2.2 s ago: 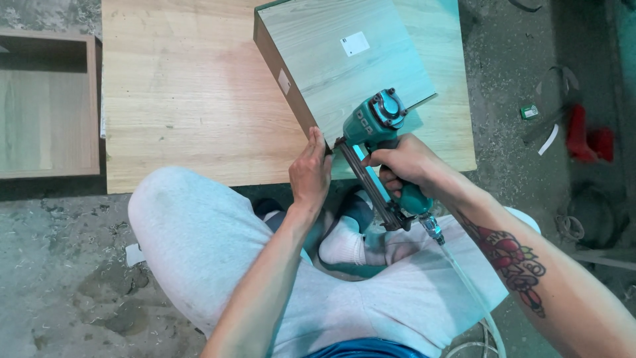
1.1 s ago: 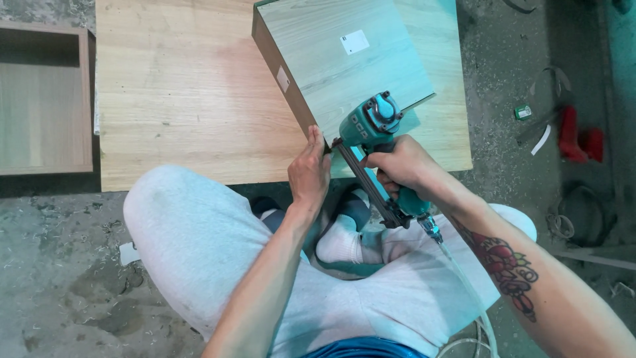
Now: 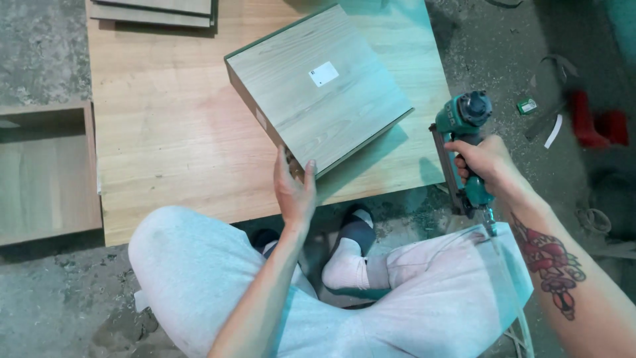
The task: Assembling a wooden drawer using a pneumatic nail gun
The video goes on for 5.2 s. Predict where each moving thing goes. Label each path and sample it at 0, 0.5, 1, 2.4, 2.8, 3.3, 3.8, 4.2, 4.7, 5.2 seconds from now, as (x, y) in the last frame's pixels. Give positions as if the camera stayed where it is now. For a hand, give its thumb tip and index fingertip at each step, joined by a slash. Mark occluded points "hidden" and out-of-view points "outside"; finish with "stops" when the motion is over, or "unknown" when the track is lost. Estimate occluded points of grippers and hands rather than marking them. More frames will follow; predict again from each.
wooden drawer box with white label: (317, 89) (307, 82) (310, 94) (295, 98) (289, 99) (286, 109) (273, 109) (274, 101) stops
teal pneumatic nail gun: (464, 149) (443, 140) (446, 141) (446, 141) (446, 141) (446, 141) (434, 137) (430, 145) (424, 126) (406, 124)
left hand: (314, 162)/(281, 146) (284, 147)/(258, 130) (247, 78)/(223, 53) (324, 164)/(323, 128) (328, 111)/(316, 71) (260, 54)/(256, 50) (256, 44)/(251, 46) (335, 143)/(322, 107) (327, 152)/(330, 135) (329, 150)/(334, 133)
right hand: (450, 145)/(460, 158) (431, 159)/(429, 127) (372, 175)/(387, 150) (379, 138)/(396, 117) (406, 151)/(426, 130) (327, 157)/(344, 151) (404, 171)/(417, 136) (414, 165)/(421, 138) (410, 137)/(418, 142) (394, 132)/(400, 139)

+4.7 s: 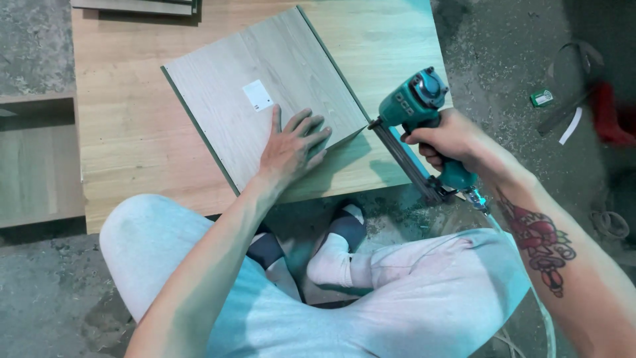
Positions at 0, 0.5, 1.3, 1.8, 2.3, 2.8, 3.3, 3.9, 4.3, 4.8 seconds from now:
wooden drawer box with white label: (266, 101) (267, 99) (268, 97) (269, 94) (269, 94) (273, 94) (269, 90) (271, 91) (270, 90) (277, 89)
teal pneumatic nail gun: (421, 131) (401, 129) (394, 127) (393, 130) (392, 131) (378, 143) (364, 144) (363, 144) (366, 144) (357, 151)
left hand: (325, 151)/(330, 133) (328, 149)/(335, 131) (329, 148)/(337, 130) (331, 146)/(338, 127) (331, 146)/(338, 126) (323, 155)/(332, 130) (319, 153)/(324, 133) (320, 152)/(325, 132) (320, 153)/(326, 132) (304, 162)/(313, 134)
right hand: (413, 139)/(421, 146) (394, 134)/(401, 141) (388, 133)/(392, 141) (387, 133)/(391, 139) (386, 132)/(392, 140) (374, 146)/(380, 152) (364, 147)/(370, 155) (361, 148)/(367, 157) (365, 148)/(368, 157) (359, 147)/(366, 154)

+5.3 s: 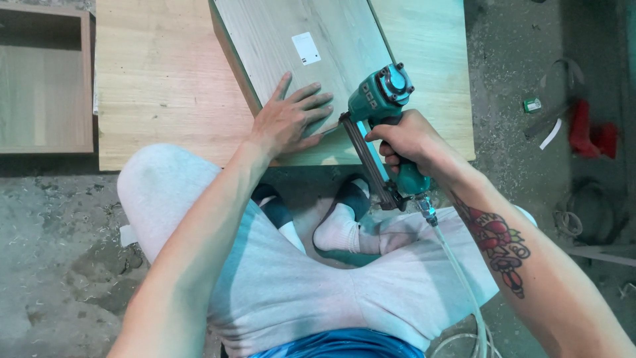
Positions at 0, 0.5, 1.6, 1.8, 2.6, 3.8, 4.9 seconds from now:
wooden drawer box with white label: (303, 62) (302, 63) (314, 62) (314, 62) (316, 63) (285, 53) (284, 56)
teal pneumatic nail gun: (385, 133) (381, 131) (361, 137) (359, 140) (359, 139) (416, 137) (416, 137)
left hand: (319, 135)/(330, 111) (319, 133)/(330, 110) (283, 139)/(300, 112) (285, 141)/(300, 113) (290, 149)/(307, 118) (343, 117)/(354, 83) (345, 120)/(356, 85)
right hand: (371, 136)/(378, 146) (368, 137)/(375, 145) (345, 141)/(354, 149) (345, 143)/(354, 152) (346, 144)/(353, 153) (377, 124)/(379, 118) (364, 106)/(364, 104)

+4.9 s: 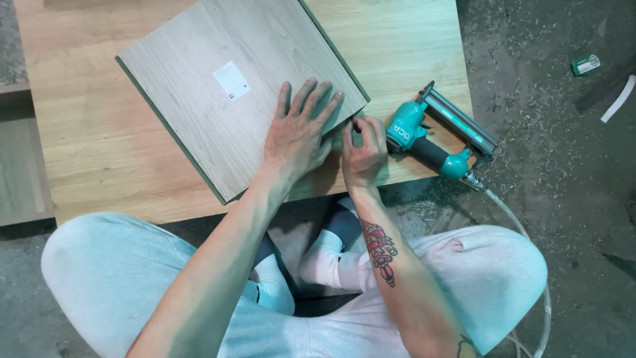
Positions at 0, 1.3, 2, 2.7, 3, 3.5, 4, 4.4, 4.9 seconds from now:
right hand: (352, 121)/(351, 120) (347, 123)/(343, 135) (352, 123)/(343, 132) (349, 120)/(347, 127) (346, 123)/(346, 132) (352, 123)/(351, 128) (347, 126)/(349, 130) (355, 119)/(356, 123) (350, 121)/(351, 127)

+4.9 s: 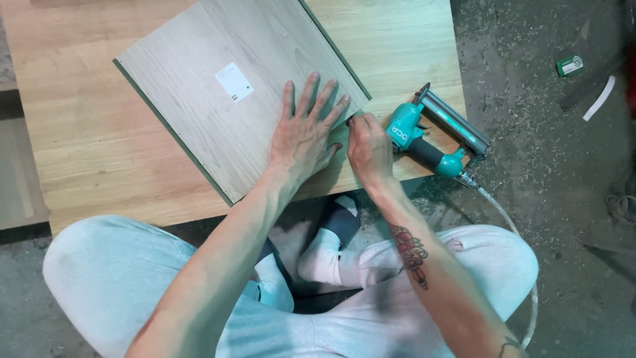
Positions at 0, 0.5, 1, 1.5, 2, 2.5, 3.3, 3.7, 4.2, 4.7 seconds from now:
left hand: (339, 146)/(347, 99) (340, 149)/(348, 100) (341, 148)/(348, 95) (340, 148)/(348, 94) (346, 153)/(350, 97) (347, 151)/(349, 94) (348, 148)/(349, 92) (349, 151)/(350, 92) stops
right hand: (350, 121)/(350, 127) (357, 118)/(356, 126) (361, 119)/(360, 118) (353, 124)/(351, 129) (363, 131)/(368, 136) (359, 119)/(362, 121) (353, 124)/(351, 127) (362, 117)/(360, 115) (380, 103)/(376, 100) (359, 121)/(365, 110)

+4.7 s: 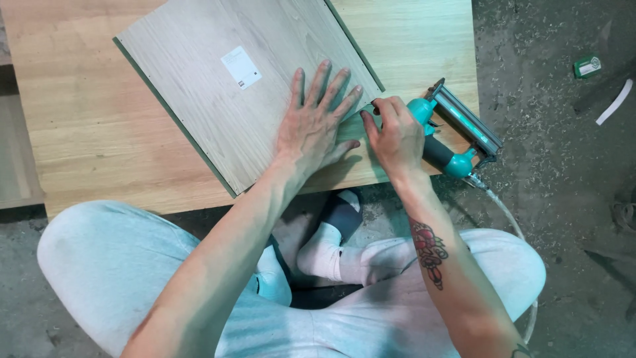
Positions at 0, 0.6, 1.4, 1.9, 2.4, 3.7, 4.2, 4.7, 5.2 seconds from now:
wooden drawer box with white label: (249, 75) (250, 69) (233, 74) (248, 74) (250, 74) (249, 74) (240, 64) (280, 55) (263, 103)
teal pneumatic nail gun: (449, 131) (449, 131) (457, 136) (414, 143) (405, 145) (404, 153) (456, 135) (481, 175) (481, 175)
left hand: (358, 144)/(361, 84) (355, 131)/(362, 82) (349, 125)/(362, 43) (356, 96)/(365, 58) (357, 89)/(366, 59) (352, 82)/(364, 58) (344, 114)/(340, 100) (193, 10)/outside (230, 198)/(231, 201)
right hand: (367, 114)/(375, 103) (491, 133)/(498, 141) (443, 143)/(447, 143) (410, 138)/(405, 145) (408, 138)/(398, 142) (408, 138)/(409, 147) (436, 138)/(451, 96) (346, 173)/(366, 146) (371, 8)/outside

